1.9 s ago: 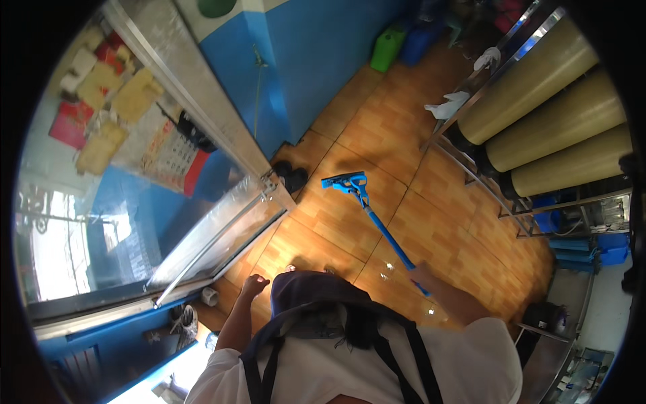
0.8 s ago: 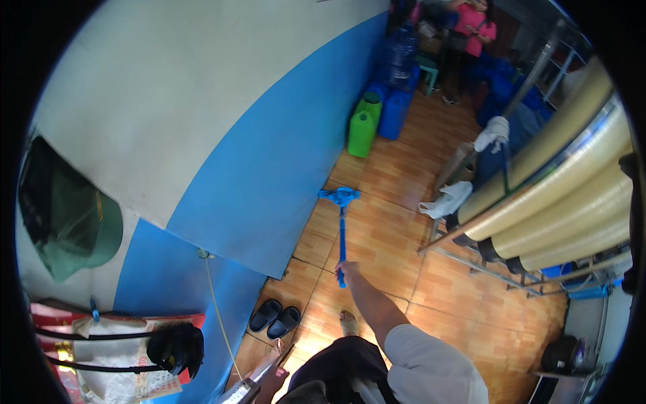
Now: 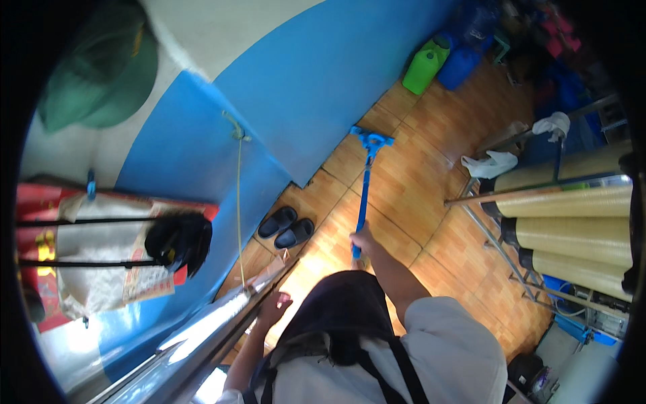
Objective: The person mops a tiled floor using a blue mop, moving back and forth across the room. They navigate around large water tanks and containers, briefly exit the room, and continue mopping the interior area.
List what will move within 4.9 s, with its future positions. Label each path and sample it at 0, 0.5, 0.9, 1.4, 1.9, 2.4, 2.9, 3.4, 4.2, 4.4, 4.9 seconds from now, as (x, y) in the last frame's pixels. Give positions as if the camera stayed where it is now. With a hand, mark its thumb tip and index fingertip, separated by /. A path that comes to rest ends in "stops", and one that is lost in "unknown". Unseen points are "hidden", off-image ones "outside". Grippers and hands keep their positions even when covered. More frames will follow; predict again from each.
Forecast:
blue sponge mop: (366, 180) (351, 261) (376, 315) (424, 181) (458, 161) (395, 241) (352, 327) (355, 323) (408, 383) (418, 366) (374, 393)
left hand: (293, 304)/(289, 300) (298, 301)/(296, 296) (300, 300)/(297, 297) (291, 291)/(285, 293) (290, 301)/(286, 298) (298, 291)/(296, 286) (301, 304)/(300, 300) (289, 349)/(285, 343) (284, 363)/(280, 357) (295, 362)/(291, 356) (305, 331)/(300, 326)
right hand: (350, 236)/(362, 222) (378, 336)/(381, 322) (384, 381)/(385, 378) (413, 223)/(413, 225) (443, 189)/(443, 193) (355, 277)/(359, 277) (347, 390)/(349, 387) (355, 372)/(356, 372) outside (386, 392)/(382, 396) outside

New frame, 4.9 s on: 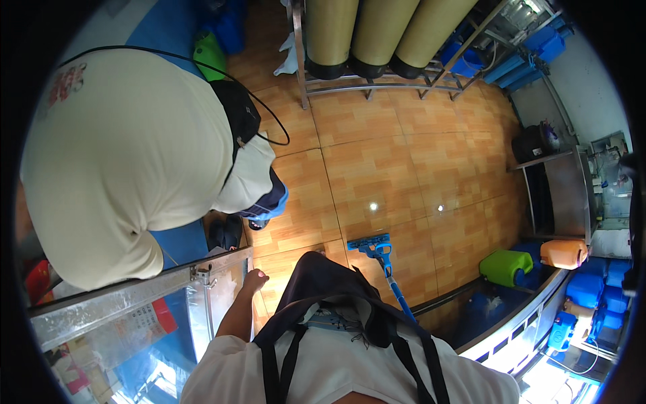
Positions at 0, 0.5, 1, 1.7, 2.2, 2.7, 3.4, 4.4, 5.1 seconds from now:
blue sponge mop: (390, 277) (346, 153) (353, 199) (361, 134) (391, 203) (404, 167) (405, 217) (409, 232) (455, 164)
left hand: (269, 279)/(264, 279) (262, 277)/(258, 278) (265, 288)/(261, 288) (276, 287)/(271, 287) (294, 261)/(290, 261) (302, 259)/(296, 260) (317, 245)/(311, 245) (306, 239)/(300, 239) (314, 236)/(308, 235)
right hand: (415, 346)/(418, 351) (377, 207)/(381, 212) (387, 269)/(390, 277) (375, 180)/(378, 186) (404, 272)/(404, 276) (412, 227)/(413, 235) (403, 288)/(404, 295) (401, 307)/(403, 306) (444, 197)/(443, 201)

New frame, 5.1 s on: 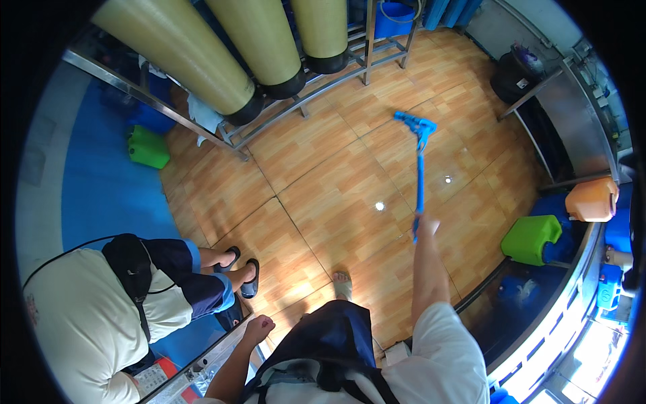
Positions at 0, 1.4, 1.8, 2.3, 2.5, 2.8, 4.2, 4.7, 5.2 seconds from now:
blue sponge mop: (420, 165) (385, 302) (386, 257) (419, 371) (397, 365) (335, 332) (394, 335) (288, 262) (433, 323)
left hand: (274, 326)/(270, 324) (242, 345)/(240, 342) (263, 355)/(260, 353) (297, 376)/(294, 375) (292, 378)/(290, 377) (285, 382)/(281, 381) (281, 342)/(278, 342) (267, 322)/(263, 323) (308, 347)/(303, 347)
right hand: (419, 215)/(419, 221) (368, 364)/(369, 369) (404, 309)/(404, 302) outside outside (387, 363)/(392, 362) (440, 320)/(436, 311) (349, 284)/(348, 280) (490, 351)/(490, 342)

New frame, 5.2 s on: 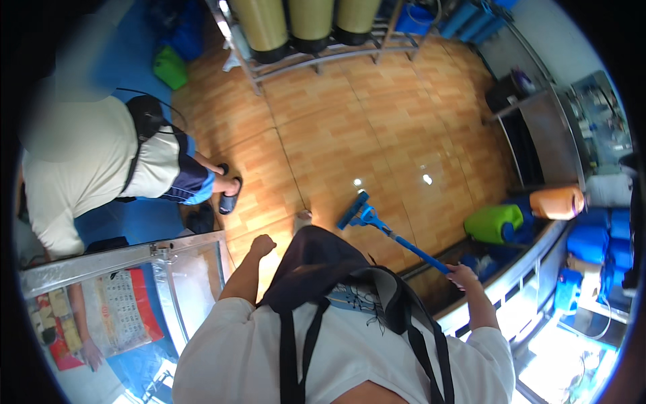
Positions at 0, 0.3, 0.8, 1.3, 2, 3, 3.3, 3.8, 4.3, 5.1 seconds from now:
blue sponge mop: (395, 237) (449, 272) (471, 194) (358, 92) (406, 176) (450, 90) (410, 57) (435, 148) (496, 260) (469, 70)
left hand: (275, 246)/(270, 247) (282, 253)/(275, 254) (285, 230)/(278, 231) (269, 175)/(264, 179) (295, 195)/(289, 197) (322, 150)/(317, 152) (329, 115)/(323, 115) (347, 141)/(341, 142) (368, 160)/(361, 159) (394, 91)/(388, 90)
right hand: (448, 275)/(448, 270) (487, 291)/(489, 286) (478, 190)/(481, 185) (407, 100)/(408, 102) (457, 226)/(456, 218) (488, 87)/(482, 88) (444, 79)/(439, 80) (471, 198)/(471, 192) (508, 263)/(507, 263) (498, 92)/(493, 94)

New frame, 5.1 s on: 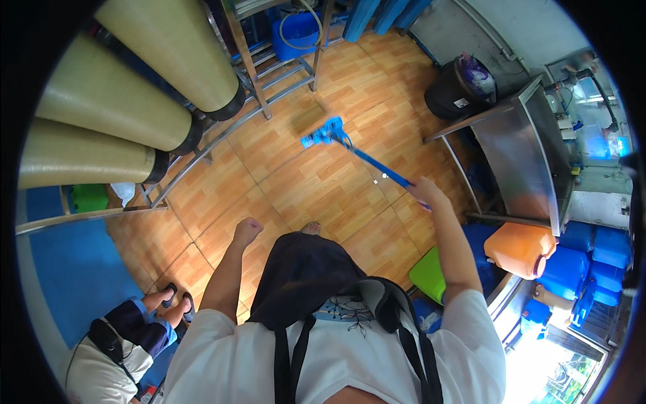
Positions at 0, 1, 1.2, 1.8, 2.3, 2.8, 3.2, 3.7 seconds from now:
blue sponge mop: (360, 155) (390, 331) (402, 309) (450, 197) (424, 118) (417, 239) (397, 346) (405, 331)
left hand: (261, 229)/(256, 227) (304, 281)/(299, 277) (296, 287)/(289, 284) (305, 231)/(300, 230) (293, 226)/(286, 225) (311, 236)/(305, 233) (300, 284)/(294, 279) (271, 283)/(267, 279)
right hand: (411, 187)/(404, 186) (422, 387)/(422, 379) (427, 358)/(427, 357) (497, 211)/(491, 208) (433, 153)/(432, 147) (426, 306)/(429, 293) (412, 394)/(415, 382) (441, 336)/(439, 335)

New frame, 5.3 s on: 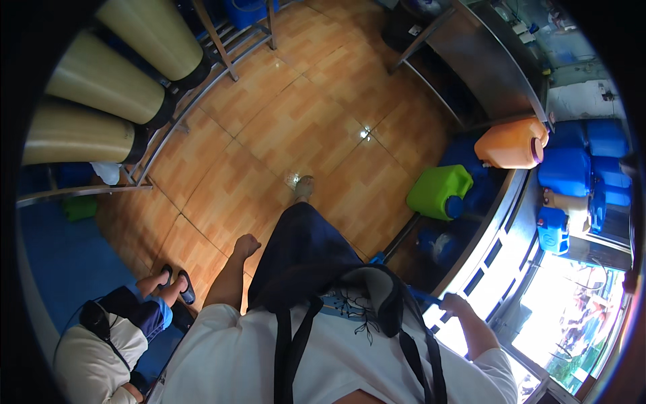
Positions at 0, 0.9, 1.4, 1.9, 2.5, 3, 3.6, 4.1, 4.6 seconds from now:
blue sponge mop: (414, 293) (415, 78) (408, 168) (435, 141) (420, 129) (441, 140) (419, 174) (411, 166) (403, 112)
left hand: (260, 243)/(255, 241) (268, 137)/(262, 138) (292, 164)/(286, 164) (314, 157)/(307, 157) (307, 161)/(300, 161) (313, 159)/(306, 158) (286, 169)/(281, 168) (257, 206)/(251, 204) (255, 208)/(249, 207)
right hand: (442, 305)/(445, 306) (434, 109)/(437, 115) (427, 235)/(429, 237) (446, 203)/(447, 206) (418, 179)/(421, 186) (437, 187)/(436, 188) (410, 222)/(409, 229) (414, 233)/(414, 237) (408, 151)/(410, 148)

